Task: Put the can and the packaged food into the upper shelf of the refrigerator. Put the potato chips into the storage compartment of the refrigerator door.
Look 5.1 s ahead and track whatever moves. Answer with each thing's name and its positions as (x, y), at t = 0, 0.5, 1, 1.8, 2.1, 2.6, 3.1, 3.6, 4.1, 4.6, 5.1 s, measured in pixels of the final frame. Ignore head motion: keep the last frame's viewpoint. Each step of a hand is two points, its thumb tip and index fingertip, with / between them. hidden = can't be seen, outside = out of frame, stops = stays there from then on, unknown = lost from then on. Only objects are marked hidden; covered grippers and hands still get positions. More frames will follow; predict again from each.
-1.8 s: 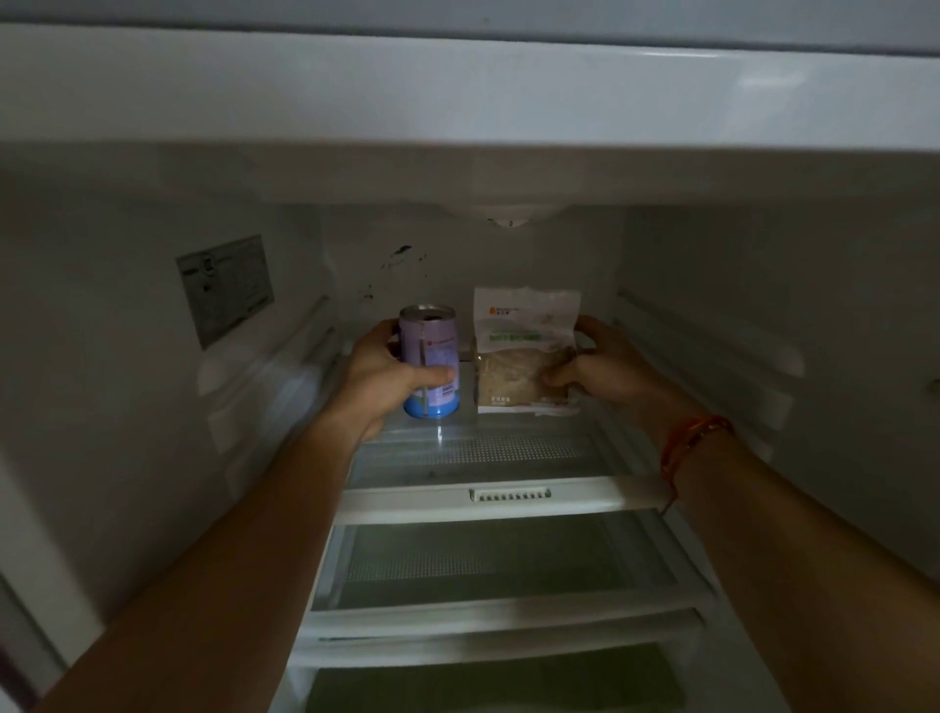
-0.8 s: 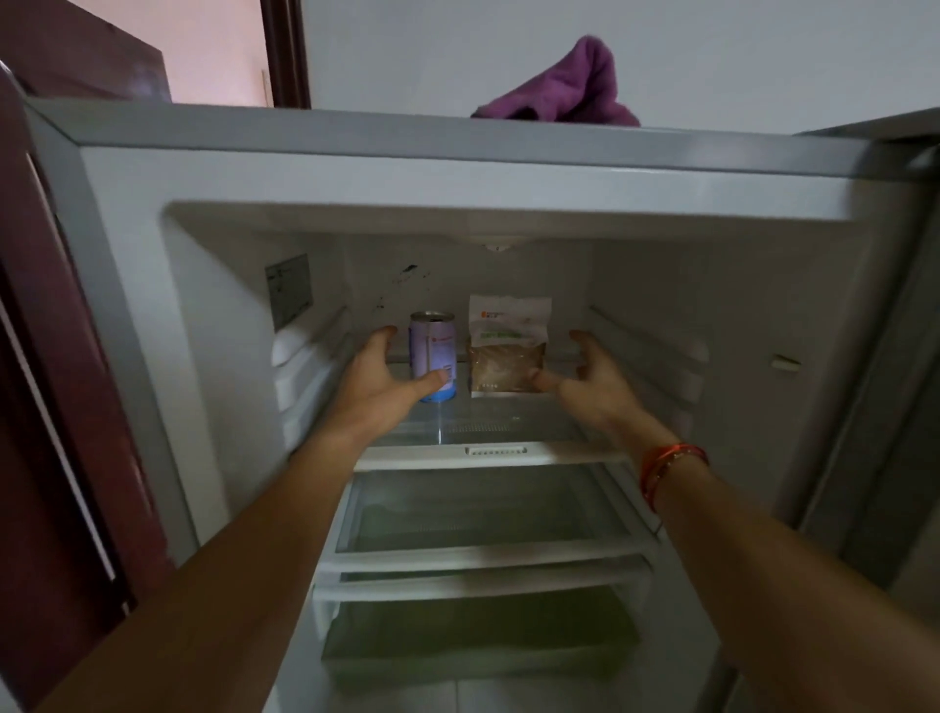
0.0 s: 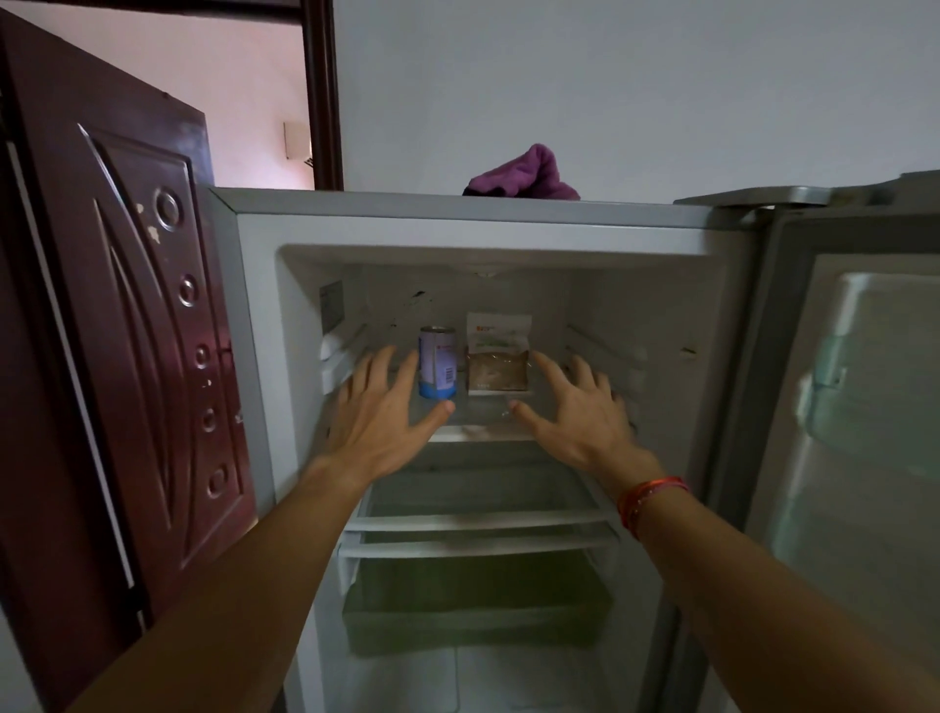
left hand: (449, 400)/(413, 348) (456, 412)/(413, 355) (431, 500)/(385, 417) outside unknown
right hand: (512, 400)/(535, 351) (515, 406)/(532, 353) (505, 475)/(531, 404) outside unknown

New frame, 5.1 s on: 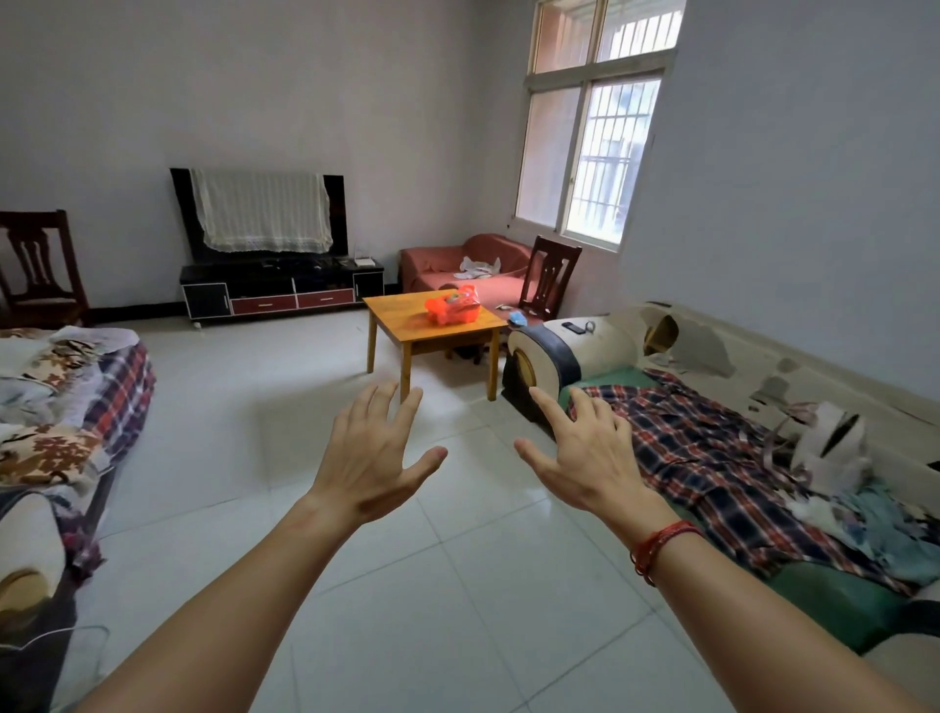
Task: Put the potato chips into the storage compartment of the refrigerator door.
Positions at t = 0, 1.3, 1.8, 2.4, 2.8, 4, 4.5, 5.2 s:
left hand: (442, 444)/(414, 393) (475, 294)/(461, 283) (460, 271)/(451, 265) (465, 258)/(455, 255) (466, 253)/(456, 252) (452, 260)/(444, 263) (454, 277)/(444, 282) (459, 297)/(452, 303)
right hand: (518, 434)/(536, 382) (506, 301)/(513, 287) (485, 277)/(491, 267) (485, 269)/(490, 260) (485, 263)/(489, 255) (466, 264)/(470, 260) (461, 278)/(465, 277) (461, 296)/(467, 301)

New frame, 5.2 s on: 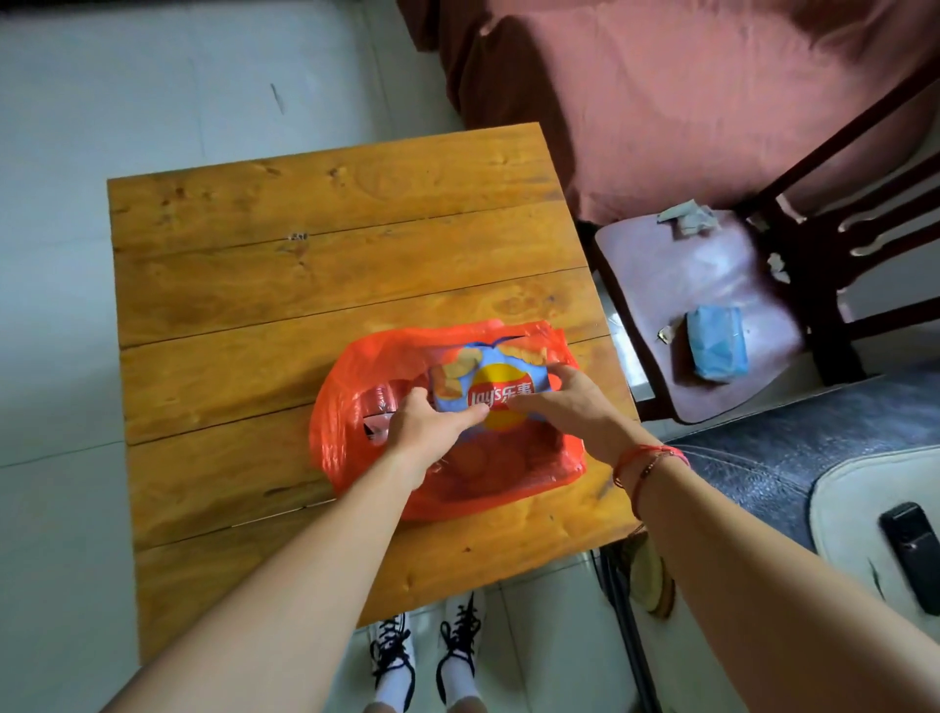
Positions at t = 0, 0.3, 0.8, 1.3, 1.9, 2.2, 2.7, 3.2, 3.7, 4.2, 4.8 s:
blue Lay's potato chip bag: (498, 397) (497, 402) (449, 417) (233, 444) hidden hidden hidden hidden hidden hidden hidden
left hand: (488, 407)/(452, 406) (491, 417)/(451, 401) (438, 421)/(364, 371) (195, 450)/(102, 394) unknown
right hand: (500, 402)/(535, 370) (507, 403)/(538, 362) (463, 434)/(479, 390) (255, 451)/(278, 404) unknown

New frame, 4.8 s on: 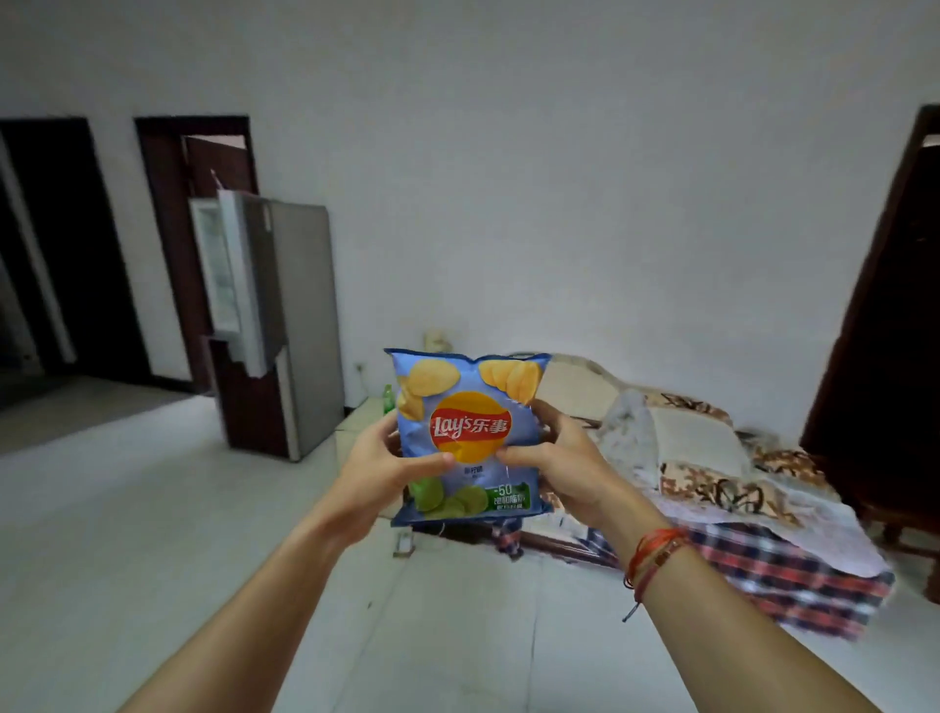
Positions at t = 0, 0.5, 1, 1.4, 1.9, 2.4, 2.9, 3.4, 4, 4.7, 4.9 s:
blue Lay's potato chip bag: (468, 438) (187, 499) (53, 522) (15, 493) (55, 395) (34, 363) (19, 331) (48, 313) (74, 296) (113, 284) (136, 280)
left hand: (459, 466)/(447, 421) (165, 534)/(147, 484) (17, 557)/outside outside (40, 407)/(29, 389) (20, 372)/(12, 358) (6, 339)/(1, 328) (38, 318)/(35, 309) (66, 299)/(63, 293) (105, 286)/(106, 281) (126, 281)/(132, 277)
right hand: (494, 462)/(500, 404) (232, 512)/(228, 449) (99, 533)/(106, 468) (62, 503)/(67, 448) (83, 405)/(86, 377) (53, 369)/(54, 348) (35, 340)/(37, 323) (61, 319)/(62, 306) (83, 300)/(85, 291) (118, 287)/(123, 280) (141, 285)/(146, 278)

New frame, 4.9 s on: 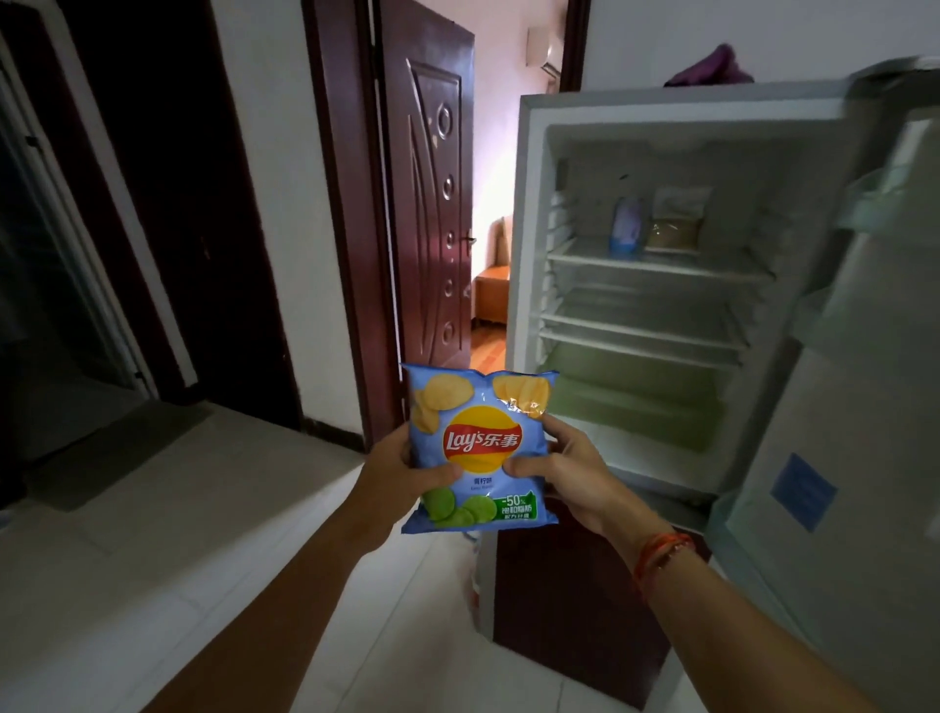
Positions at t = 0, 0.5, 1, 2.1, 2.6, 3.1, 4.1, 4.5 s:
blue Lay's potato chip bag: (479, 450) (600, 375) (699, 396) outside outside outside outside outside
left hand: (461, 471)/(452, 429) (582, 385)/(582, 361) (671, 404)/(681, 382) outside outside outside outside (918, 453)/outside
right hand: (504, 475)/(503, 426) (616, 397)/(627, 367) (705, 419)/(732, 390) outside outside outside outside outside

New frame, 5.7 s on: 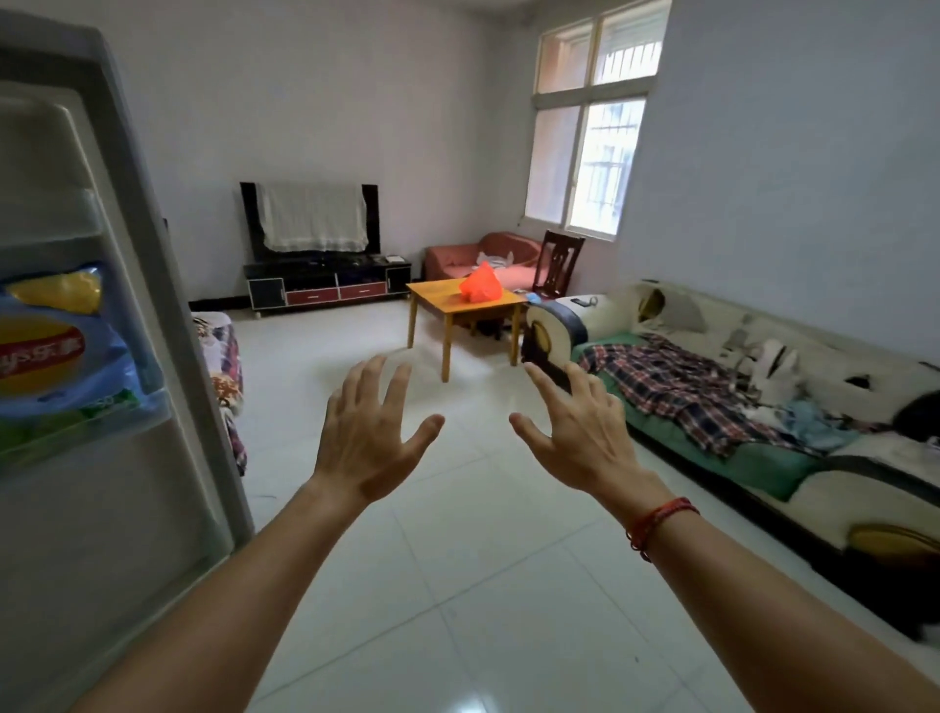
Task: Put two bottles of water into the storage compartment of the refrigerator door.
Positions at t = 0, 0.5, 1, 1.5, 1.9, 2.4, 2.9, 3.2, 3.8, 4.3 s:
left hand: (437, 415)/(404, 372) (508, 417)/(475, 376) (538, 404)/(508, 367) (510, 358)/(488, 336) (499, 315)/(485, 301) (509, 287)/(497, 278) (508, 268)/(498, 260) (498, 257)/(488, 253) (497, 250)/(490, 246) (500, 240)/(491, 239)
right hand: (515, 413)/(531, 363) (579, 420)/(595, 371) (597, 404)/(608, 367) (554, 361)/(563, 336) (536, 320)/(546, 302) (537, 294)/(544, 282) (528, 272)/(533, 263) (517, 264)/(521, 256) (513, 253)/(516, 246) (513, 246)/(515, 240)

